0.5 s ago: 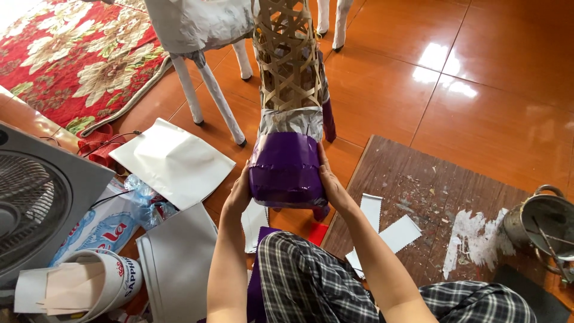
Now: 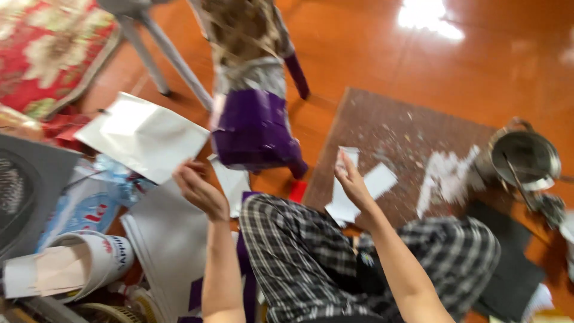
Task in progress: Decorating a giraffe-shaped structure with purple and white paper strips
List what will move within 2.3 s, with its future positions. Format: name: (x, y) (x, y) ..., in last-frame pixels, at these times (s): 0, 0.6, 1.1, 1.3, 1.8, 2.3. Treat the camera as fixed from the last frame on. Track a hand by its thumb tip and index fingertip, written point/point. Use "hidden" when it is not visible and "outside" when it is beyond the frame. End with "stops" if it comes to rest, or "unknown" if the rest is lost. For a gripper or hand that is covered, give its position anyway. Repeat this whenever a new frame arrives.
white paper strip: (346, 174) (346, 174) (364, 159) (366, 165) (354, 163) (342, 173)
thin glue brush: (535, 177) (526, 151) (517, 149) (504, 160) (439, 164) (351, 164)
left hand: (196, 165)/(207, 159) (335, 204)/(323, 196) (340, 195)/(331, 186) (343, 193)/(334, 183) (342, 191)/(337, 182) (344, 203)/(338, 200)
right hand: (332, 170)/(336, 154) (466, 174)/(476, 173) (474, 175)/(484, 168) (479, 179)/(475, 175) (426, 189)/(425, 180) (367, 204)/(361, 189)

